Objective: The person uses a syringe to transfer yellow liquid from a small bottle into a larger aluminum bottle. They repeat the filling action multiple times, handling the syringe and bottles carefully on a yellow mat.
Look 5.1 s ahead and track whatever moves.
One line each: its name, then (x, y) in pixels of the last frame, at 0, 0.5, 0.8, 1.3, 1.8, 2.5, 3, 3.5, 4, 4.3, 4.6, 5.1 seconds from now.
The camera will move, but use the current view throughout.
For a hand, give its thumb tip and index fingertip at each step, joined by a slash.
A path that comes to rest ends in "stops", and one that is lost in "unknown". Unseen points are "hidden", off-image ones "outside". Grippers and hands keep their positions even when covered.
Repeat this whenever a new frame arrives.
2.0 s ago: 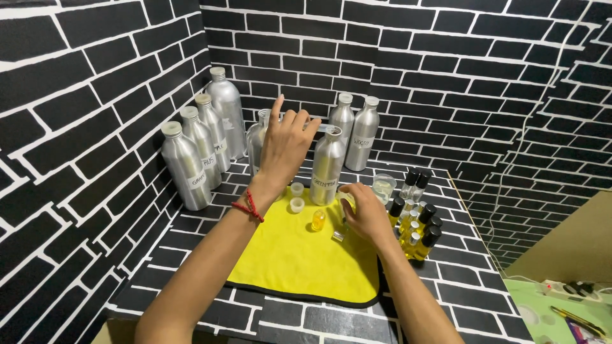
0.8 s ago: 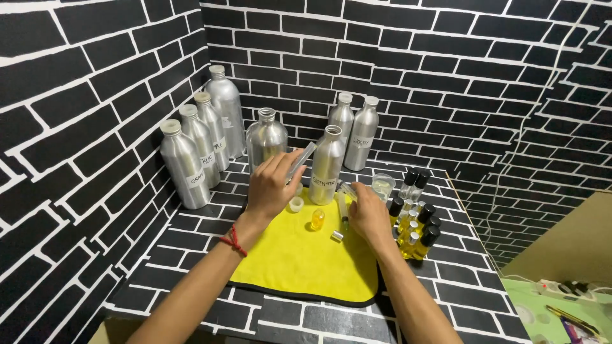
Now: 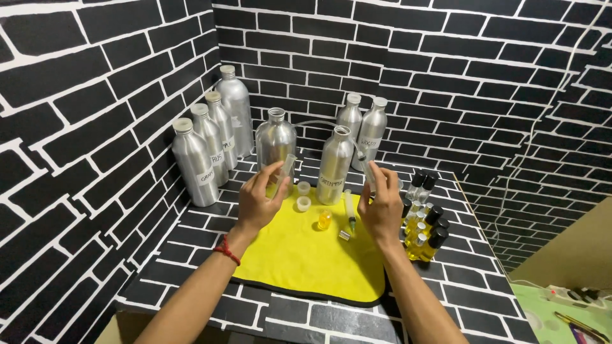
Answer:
clear plastic graduated cylinder: (283, 176) (251, 165) (256, 166) (259, 167) (262, 168) (265, 168) (266, 168) stops
large clear syringe with flexible tube: (369, 174) (361, 183) (354, 190) (364, 173) (367, 153) (316, 139) stops
left hand: (287, 182)/(283, 164) (252, 166)/(244, 154) (258, 167)/(251, 155) (260, 169)/(254, 156) (263, 169)/(257, 157) (267, 169)/(262, 155) (268, 171)/(263, 157) stops
right hand: (369, 186)/(370, 164) (366, 192)/(360, 177) (363, 196)/(350, 185) (370, 185)/(367, 171) (368, 162)/(370, 148) (329, 153)/(323, 133) (323, 156)/(324, 150) (321, 164)/(322, 158) (326, 158)/(321, 156) (330, 160)/(322, 156) (333, 161)/(322, 156) (338, 165)/(325, 158)

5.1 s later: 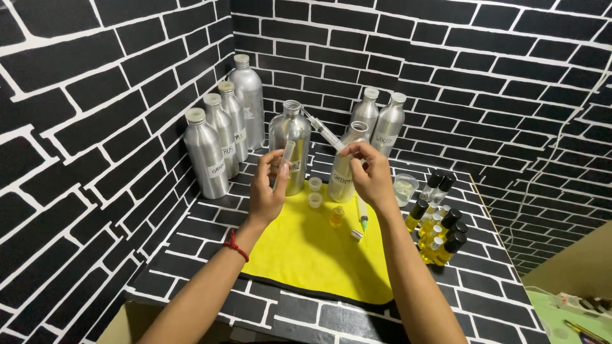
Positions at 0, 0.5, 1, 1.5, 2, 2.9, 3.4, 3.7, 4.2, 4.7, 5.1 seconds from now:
clear plastic graduated cylinder: (284, 164) (285, 166) (287, 178) (291, 182) (283, 184) (284, 186) (292, 187) stops
large clear syringe with flexible tube: (331, 137) (339, 146) (363, 172) (376, 181) (379, 173) (366, 176) stops
left hand: (285, 167)/(283, 153) (287, 167)/(283, 152) (294, 171)/(284, 154) (299, 180)/(292, 161) (291, 182)/(291, 166) (293, 181)/(294, 168) (299, 184)/(301, 170) stops
right hand: (355, 162)/(341, 154) (366, 172)/(350, 163) (380, 188)/(371, 187) (391, 192)/(389, 185) (397, 191)/(394, 183) (382, 190)/(379, 179) (372, 186)/(379, 169) (372, 185)/(376, 167) (372, 188)/(374, 168) (369, 188)/(367, 171) (369, 187)/(364, 171)

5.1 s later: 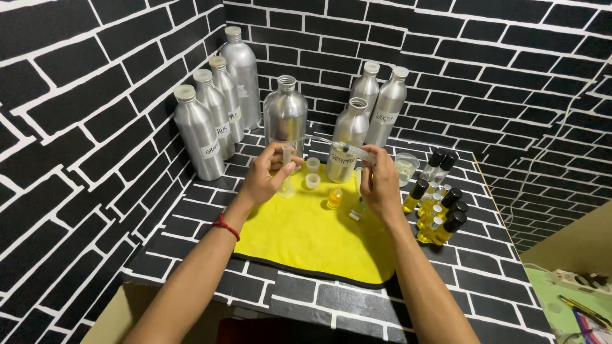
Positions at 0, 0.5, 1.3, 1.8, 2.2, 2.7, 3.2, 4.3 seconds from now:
clear plastic graduated cylinder: (287, 169) (288, 170) (287, 170) (287, 169) (287, 169) (287, 169) (287, 164) (303, 175)
large clear syringe with flexible tube: (361, 153) (360, 153) (359, 153) (363, 151) (394, 145) (370, 164) (369, 172) (367, 171)
left hand: (295, 164)/(296, 152) (295, 164)/(295, 152) (296, 166)/(294, 154) (295, 165)/(293, 156) (296, 166)/(293, 157) (296, 165)/(292, 157) (302, 166)/(302, 154) (306, 182)/(318, 170)
right hand: (367, 167)/(362, 150) (368, 166)/(363, 150) (368, 169)/(362, 152) (370, 165)/(365, 149) (387, 160)/(389, 151) (368, 179)/(373, 173) (369, 185)/(370, 174) (359, 200)/(347, 185)

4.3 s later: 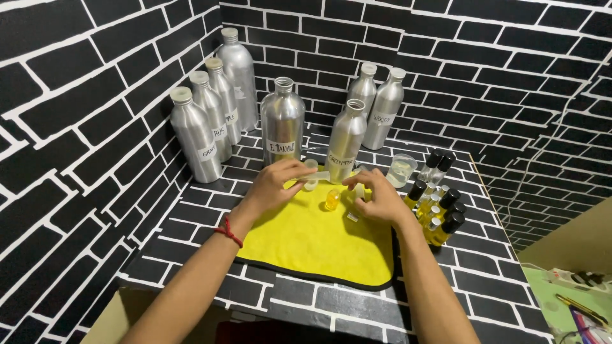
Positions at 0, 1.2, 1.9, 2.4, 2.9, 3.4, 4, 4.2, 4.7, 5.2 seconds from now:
right hand: (358, 202)/(346, 186) (333, 207)/(335, 196) stops

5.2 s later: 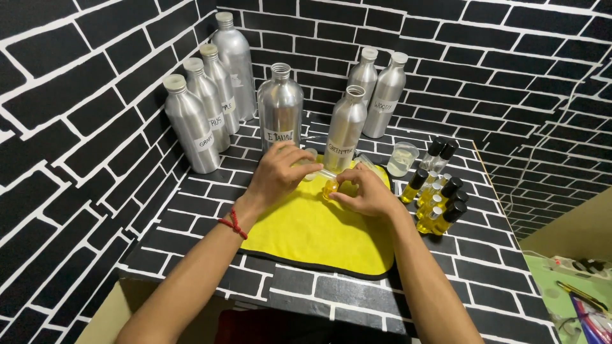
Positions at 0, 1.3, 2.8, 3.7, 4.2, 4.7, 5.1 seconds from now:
clear plastic graduated cylinder: (310, 167) (286, 168) (274, 161) (272, 161) (286, 171) (285, 172) (286, 178)
large clear syringe with flexible tube: (366, 161) (371, 166) (373, 137) (366, 142) (351, 143) (355, 143) (364, 134)
left hand: (313, 168)/(320, 169) (301, 166)/(292, 158) (285, 154)/(290, 145) (282, 158)/(290, 145) (295, 167)/(304, 151) (293, 158)/(293, 178) (300, 167)/(310, 169)
right hand: (333, 198)/(336, 188) (370, 183)/(376, 177) (372, 153)/(378, 137) (370, 156)/(372, 139) (366, 156)/(367, 138) (367, 148)/(372, 131) (385, 126)/(383, 118)

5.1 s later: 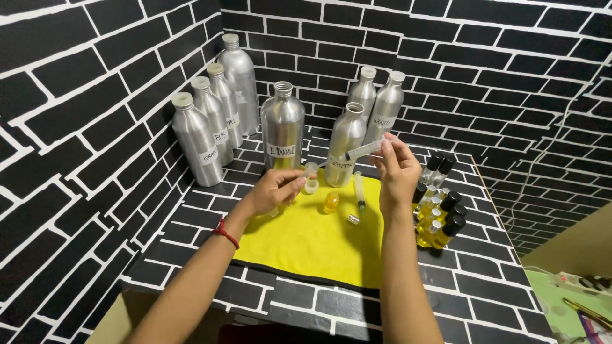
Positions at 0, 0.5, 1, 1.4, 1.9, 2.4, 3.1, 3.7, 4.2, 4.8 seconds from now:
clear plastic graduated cylinder: (290, 190) (290, 200) (291, 200) (288, 198) (286, 196) (284, 194) (283, 198) stops
large clear syringe with flexible tube: (365, 149) (364, 152) (378, 157) (378, 157) (385, 161) (384, 157) (389, 163) stops
left hand: (304, 179)/(312, 182) (306, 186)/(318, 189) (308, 188)/(319, 194) (306, 190)/(315, 194) (305, 190)/(314, 185) (305, 187)/(313, 184) (306, 194)/(313, 187) stops
right hand: (385, 141)/(384, 133) (390, 134)/(379, 131) (416, 139)/(403, 131) (421, 142)/(405, 128) (420, 147)/(407, 133) (421, 141)/(404, 135) (425, 150)/(413, 140) (447, 153)/(408, 121) (430, 140)/(418, 125) (427, 145)/(418, 130)

